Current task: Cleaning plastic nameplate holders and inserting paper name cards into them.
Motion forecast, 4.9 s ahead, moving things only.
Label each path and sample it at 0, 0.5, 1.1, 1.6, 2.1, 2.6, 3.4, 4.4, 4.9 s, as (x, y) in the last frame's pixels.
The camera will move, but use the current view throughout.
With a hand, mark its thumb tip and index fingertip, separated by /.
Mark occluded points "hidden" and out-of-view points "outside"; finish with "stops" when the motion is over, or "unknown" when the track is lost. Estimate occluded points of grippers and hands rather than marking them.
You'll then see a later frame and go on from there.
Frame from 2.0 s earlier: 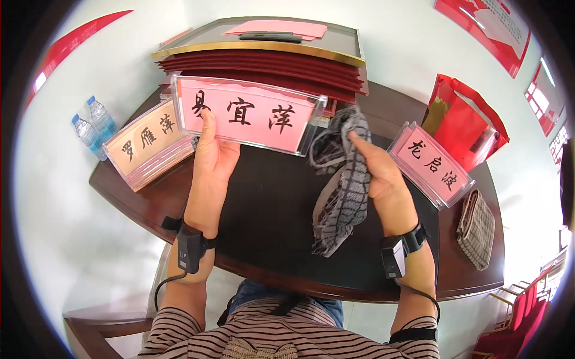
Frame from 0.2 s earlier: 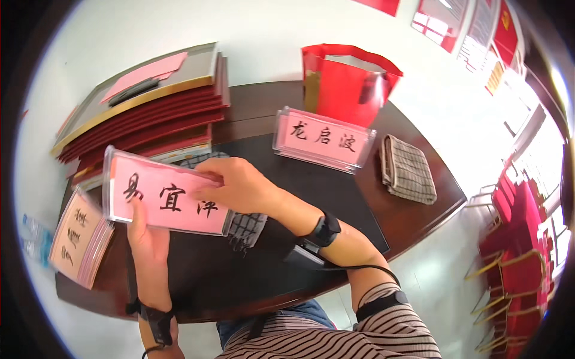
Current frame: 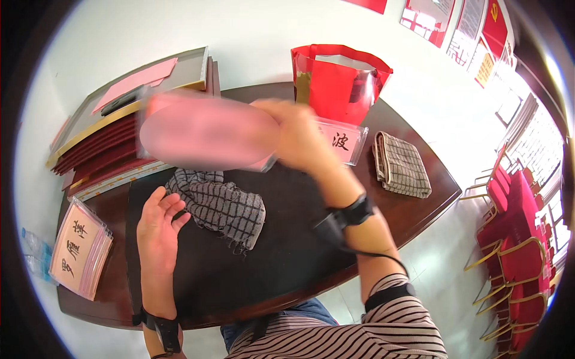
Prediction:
pink 易宜萍 nameplate in clear holder: (208, 131) (319, 128) (312, 136) (320, 136) stops
peach 罗雁萍 nameplate in clear holder: (75, 248) (75, 248) (75, 248) (74, 245) (65, 237) (108, 229) (170, 224) (184, 201) (173, 191)
gray checked cloth: (220, 205) (220, 205) (220, 205) (220, 205) (220, 205) (215, 205) (253, 160) (210, 176) (183, 193)
left hand: (152, 209)/(163, 189) (174, 209)/(183, 201) (170, 199)/(175, 193) unknown
right hand: (254, 131)/(256, 110) (341, 125)/(344, 113) (311, 116)/(313, 98) (236, 140)/(233, 131) (236, 149)/(234, 139) (216, 193)/(212, 172) (258, 105)/(252, 108) (211, 164)/(212, 137) (193, 220)/(179, 194)

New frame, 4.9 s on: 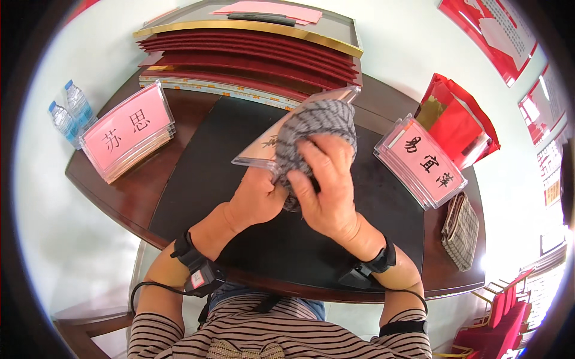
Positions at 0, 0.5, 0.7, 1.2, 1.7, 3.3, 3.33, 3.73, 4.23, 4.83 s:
peach 罗雁萍 nameplate in clear holder: (292, 130) (317, 154) (320, 152) (310, 109) (316, 130) (317, 123) (318, 125) (327, 137) (319, 139) (299, 127)
gray checked cloth: (313, 139) (362, 135) (364, 136) (316, 150) (368, 133) (432, 147) (438, 145) (390, 150) (424, 136) (348, 133)
left hand: (288, 180)/(303, 153) (287, 183)/(298, 154) (283, 172)/(298, 145) (228, 123)/(280, 121) (230, 122)/(274, 115) (282, 184)/(275, 103) (283, 186)/(275, 103) (286, 199)/(284, 116) (286, 198)/(279, 116) (298, 183)/(274, 116)
right hand: (298, 170)/(305, 137) (339, 127)/(359, 103) (342, 128)/(368, 105) (257, 200)/(256, 167) (349, 118)/(373, 99) (463, 112)/(449, 106) (460, 110)/(449, 104) (368, 118)/(385, 97) (437, 105)/(440, 103) (328, 141)/(330, 119)

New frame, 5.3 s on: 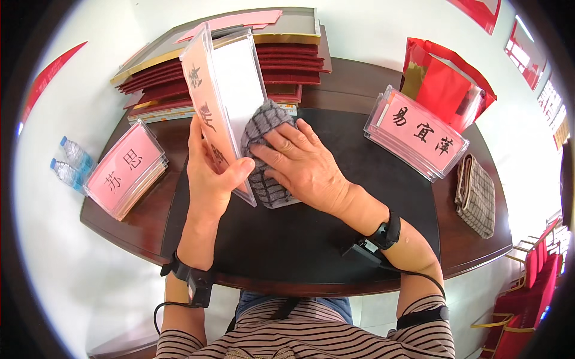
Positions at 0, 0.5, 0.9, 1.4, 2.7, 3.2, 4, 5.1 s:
peach 罗雁萍 nameplate in clear holder: (221, 109) (246, 142) (244, 146) (269, 168) (279, 127) (274, 125) (275, 137) (285, 127)
gray checked cloth: (270, 153) (344, 114) (271, 168) (330, 130) (344, 126) (387, 108) (297, 128) (342, 107)
left hand: (248, 159)/(208, 114) (206, 137)/(270, 138) (215, 135)/(268, 126) (215, 148)/(297, 171) (255, 180)/(249, 150) (197, 129)/(237, 124) (223, 139)/(264, 122) (203, 142)/(244, 126)
right hand: (275, 172)/(260, 151) (374, 88)/(368, 73) (270, 182)/(263, 131) (331, 100)/(339, 82) (359, 90)/(356, 90) (418, 72)/(408, 68) (298, 130)/(304, 95) (333, 102)/(363, 73)

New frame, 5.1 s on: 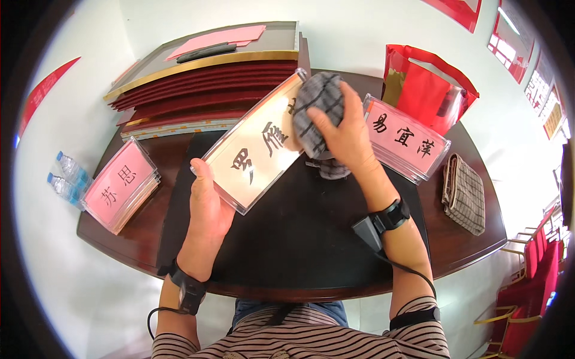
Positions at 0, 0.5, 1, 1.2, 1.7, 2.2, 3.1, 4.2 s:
peach 罗雁萍 nameplate in clear holder: (266, 141) (265, 121) (222, 149) (214, 151) (213, 154) (247, 200) (250, 190) (273, 163)
gray checked cloth: (320, 118) (335, 132) (279, 162) (270, 174) (322, 139) (248, 184) (310, 147) (342, 149)
left hand: (190, 158)/(228, 142) (172, 149)/(225, 135) (198, 153)/(226, 140) (188, 150)/(210, 138) (184, 143)/(199, 137) (232, 158)/(261, 159) (186, 218)/(208, 195) (229, 180)/(219, 151)
right hand: (311, 114)/(339, 84) (330, 101)/(333, 89) (268, 162)/(290, 124) (258, 185)/(272, 141) (317, 116)/(323, 95) (251, 210)/(254, 145) (295, 141)/(299, 109) (324, 117)/(322, 111)

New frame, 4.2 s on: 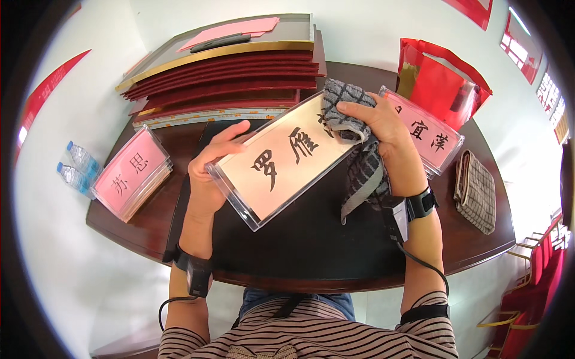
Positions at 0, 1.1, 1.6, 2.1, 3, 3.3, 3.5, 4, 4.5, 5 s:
peach 罗雁萍 nameplate in clear holder: (289, 151) (268, 126) (259, 117) (256, 121) (262, 149) (298, 110) (285, 113) (227, 144) (250, 161) (259, 179)
gray checked cloth: (358, 139) (309, 163) (279, 182) (344, 110) (342, 130) (380, 104) (373, 98) (287, 163) (334, 125) (267, 163)
left hand: (244, 167)/(235, 137) (233, 156)/(223, 137) (225, 148)/(216, 137) (201, 146)/(203, 137) (200, 139)/(219, 127) (231, 151)/(242, 142) (242, 156)/(246, 148) (203, 134)/(223, 122) (222, 134)/(252, 131) (234, 142)/(279, 142)
right hand: (341, 106)/(338, 101) (296, 153)/(295, 120) (286, 195)/(264, 174) (343, 108)/(351, 84) (342, 119)/(335, 85) (373, 95)/(379, 67) (368, 94)/(382, 66) (299, 172)/(290, 141) (331, 114)/(344, 83) (266, 181)/(273, 125)

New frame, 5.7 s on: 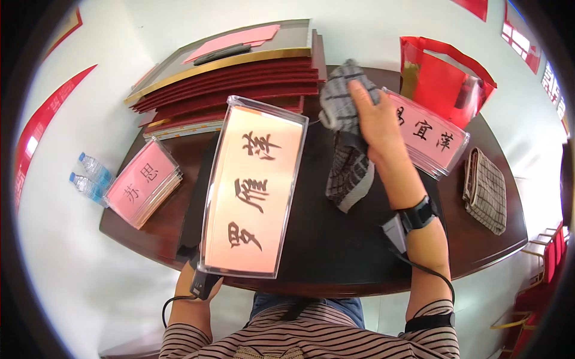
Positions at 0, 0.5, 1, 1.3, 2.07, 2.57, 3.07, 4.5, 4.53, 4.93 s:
peach 罗雁萍 nameplate in clear holder: (253, 188) (235, 181) (240, 166) (219, 154) (251, 146) (246, 166) (255, 162) (240, 138) (235, 142) (225, 145)
gray checked cloth: (347, 133) (317, 150) (285, 190) (306, 186) (360, 114) (270, 170) (279, 160) (315, 140) (311, 144) (307, 148)
left hand: (212, 163)/(261, 156) (196, 156)/(245, 140) (199, 151)/(249, 140) (186, 144)/(208, 131) (239, 154)/(246, 137) (290, 195)/(264, 135) (279, 194)/(261, 141) (233, 166)/(225, 138) (235, 166)/(228, 139) (224, 158)/(231, 132)
right hand: (348, 84)/(349, 93) (333, 90)/(311, 101) (268, 172)/(275, 161) (290, 167)/(292, 152) (359, 81)/(372, 70) (273, 185)/(268, 131) (280, 170)/(278, 127) (300, 128)/(313, 106) (298, 130)/(311, 106) (295, 130)/(311, 111)

